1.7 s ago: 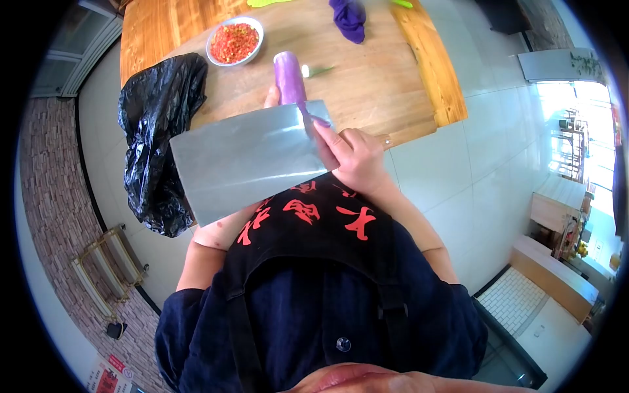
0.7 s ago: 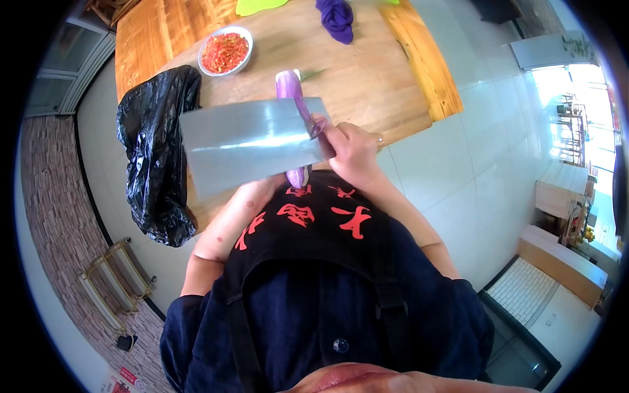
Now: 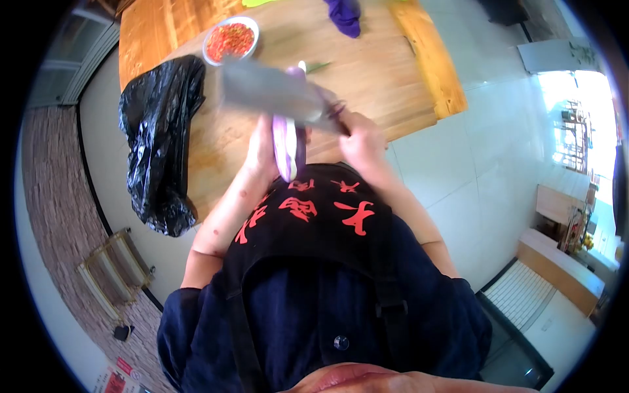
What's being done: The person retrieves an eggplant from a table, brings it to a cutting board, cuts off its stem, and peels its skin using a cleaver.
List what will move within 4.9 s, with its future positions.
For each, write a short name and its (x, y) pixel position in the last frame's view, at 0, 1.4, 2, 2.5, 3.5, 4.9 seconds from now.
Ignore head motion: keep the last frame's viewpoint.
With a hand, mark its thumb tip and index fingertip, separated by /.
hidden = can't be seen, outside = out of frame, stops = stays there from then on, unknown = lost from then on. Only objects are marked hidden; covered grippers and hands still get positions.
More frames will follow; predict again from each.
steel cleaver with wooden handle: (280, 95) (245, 177) (239, 185) (240, 183) (237, 177) (235, 184)
long purple eggplant: (289, 133) (268, 92) (265, 86) (260, 83) (269, 78) (272, 79)
left hand: (271, 104)/(296, 110) (239, 78)/(268, 73) (238, 71)/(264, 72) (233, 73)/(259, 72) (244, 73)/(270, 75) (250, 83)/(275, 83)
right hand: (341, 127)/(334, 108) (309, 149)/(299, 128) (308, 154)/(294, 131) (306, 152)/(293, 131) (313, 143)/(299, 123) (312, 156)/(301, 132)

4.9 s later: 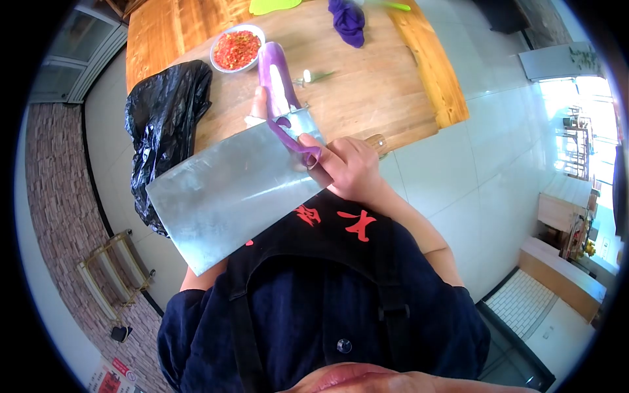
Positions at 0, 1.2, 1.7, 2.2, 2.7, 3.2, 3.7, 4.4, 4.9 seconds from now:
steel cleaver with wooden handle: (240, 187) (256, 141) (326, 103) (245, 188) (243, 188) (245, 177) (239, 193) (238, 197) (244, 179)
long purple eggplant: (278, 86) (292, 79) (266, 113) (262, 90) (261, 90) (258, 84) (260, 85) stops
left hand: (256, 90)/(280, 91) (281, 110)/(303, 115) (250, 104)/(271, 95) (235, 77)/(264, 75) (236, 80)/(268, 82) (236, 78)/(267, 81) (235, 75)/(266, 75) (237, 76)/(269, 78) (239, 81)/(269, 82)
right hand: (316, 162)/(305, 138) (326, 132)/(320, 115) (343, 134)/(342, 122) (318, 154)/(304, 142) (319, 150)/(304, 140) (315, 150)/(302, 137) (317, 154)/(301, 144) (317, 156)/(302, 146) (317, 146)/(305, 135)

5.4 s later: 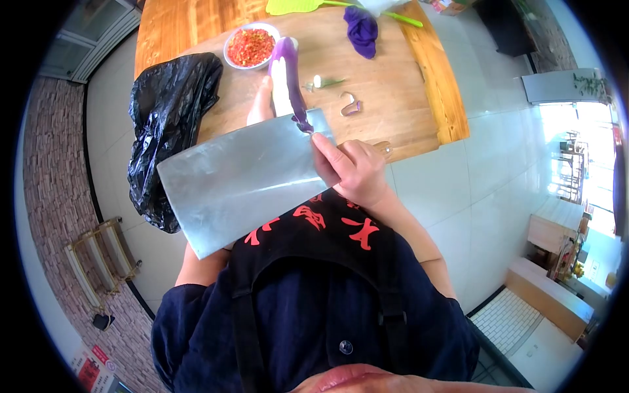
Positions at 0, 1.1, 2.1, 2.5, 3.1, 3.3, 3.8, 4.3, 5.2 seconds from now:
steel cleaver with wooden handle: (250, 180) (253, 158) (338, 80) (252, 184) (255, 177) (255, 180) (261, 169) (255, 188) (257, 169)
long purple eggplant: (286, 84) (302, 84) (286, 115) (269, 87) (270, 85) (271, 83) (275, 76) (277, 77) (288, 82)
left hand: (262, 80)/(288, 83) (284, 96)/(305, 99) (265, 100)/(296, 99) (244, 72)/(275, 78) (245, 74)/(275, 79) (249, 73)/(278, 79) (252, 73)/(287, 81) (251, 71)/(288, 77) (264, 80)/(299, 92)
right hand: (327, 148)/(319, 136) (328, 143)/(324, 123) (352, 127)/(348, 129) (331, 154)/(320, 140) (326, 148)/(316, 135) (327, 147)/(317, 135) (332, 143)/(324, 131) (330, 153)/(318, 142) (334, 139)/(324, 127)

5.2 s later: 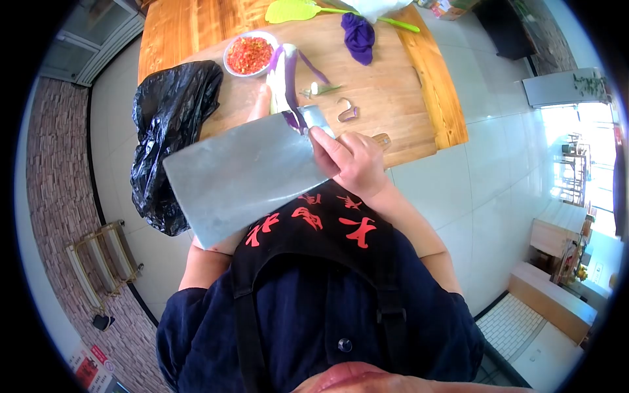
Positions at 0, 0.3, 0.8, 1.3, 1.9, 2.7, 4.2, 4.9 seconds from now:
steel cleaver with wooden handle: (251, 172) (254, 164) (252, 176) (273, 135) (253, 189) (252, 189) (270, 130) (250, 187)
long purple eggplant: (282, 88) (284, 89) (287, 94) (291, 88) (268, 93) (269, 92) (280, 83) (270, 92)
left hand: (259, 87)/(293, 99) (263, 92)/(296, 100) (267, 95)/(299, 103) (267, 102)/(301, 107) (243, 83)/(272, 83) (244, 86)/(283, 93) (261, 97)/(296, 97) (240, 86)/(277, 83)
right hand: (325, 143)/(315, 132) (326, 136)/(317, 124) (324, 153)/(314, 139) (338, 134)/(333, 118) (327, 156)/(318, 142) (324, 156)/(313, 146) (336, 137)/(328, 117) (323, 167)/(311, 145)

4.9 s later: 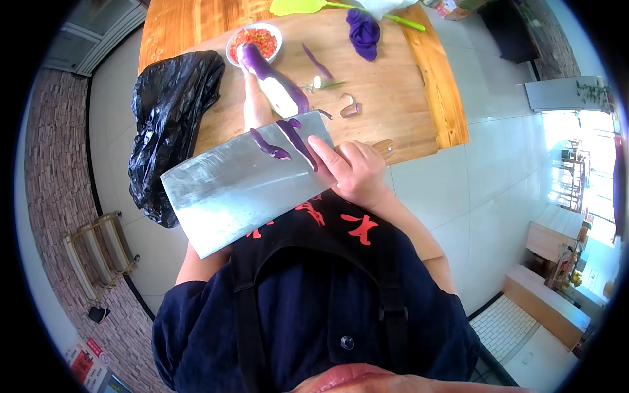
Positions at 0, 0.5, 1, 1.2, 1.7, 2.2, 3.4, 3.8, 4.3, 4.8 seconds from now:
steel cleaver with wooden handle: (251, 181) (252, 180) (246, 194) (248, 188) (244, 189) (252, 185) (251, 183) (255, 169) (307, 96) (252, 180)
long purple eggplant: (273, 84) (273, 89) (274, 84) (269, 81) (268, 80) (271, 82) (271, 80) (276, 84) (281, 117) (267, 87)
left hand: (243, 77)/(281, 76) (245, 80)/(284, 85) (252, 77)/(283, 81) (242, 74)/(282, 80) (241, 74)/(283, 79) (243, 78)/(283, 84) (246, 80)/(287, 87) (253, 84)/(294, 95) (254, 92)/(290, 97) (243, 77)/(276, 82)
right hand: (326, 162)/(315, 140) (329, 160)/(316, 140) (323, 169)/(312, 150) (324, 165)/(313, 145) (323, 164)/(310, 146) (326, 161)/(314, 141) (326, 162)/(317, 141) (328, 156)/(319, 134) (352, 137)/(350, 117) (327, 159)/(315, 138)

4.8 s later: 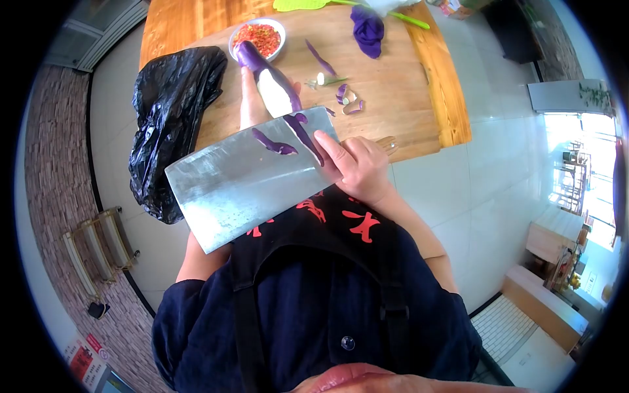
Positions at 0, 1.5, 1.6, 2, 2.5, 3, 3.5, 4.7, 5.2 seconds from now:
steel cleaver with wooden handle: (255, 177) (249, 190) (249, 188) (248, 187) (247, 187) (249, 178) (262, 151) (240, 188) (254, 179)
long purple eggplant: (270, 83) (273, 77) (272, 76) (270, 75) (271, 75) (273, 75) (284, 77) (263, 84) (274, 84)
left hand: (246, 72)/(279, 78) (247, 69)/(289, 78) (245, 68)/(289, 76) (245, 69)/(288, 77) (244, 69)/(289, 77) (251, 75)/(291, 85) (267, 79)/(298, 96) (239, 75)/(268, 70) (252, 76)/(289, 80)
right hand: (330, 156)/(319, 136) (330, 162)/(319, 145) (327, 164)/(316, 145) (327, 161)/(318, 143) (326, 163)/(316, 143) (329, 153)/(319, 134) (332, 146)/(325, 124) (313, 164)/(306, 145) (326, 156)/(321, 137)

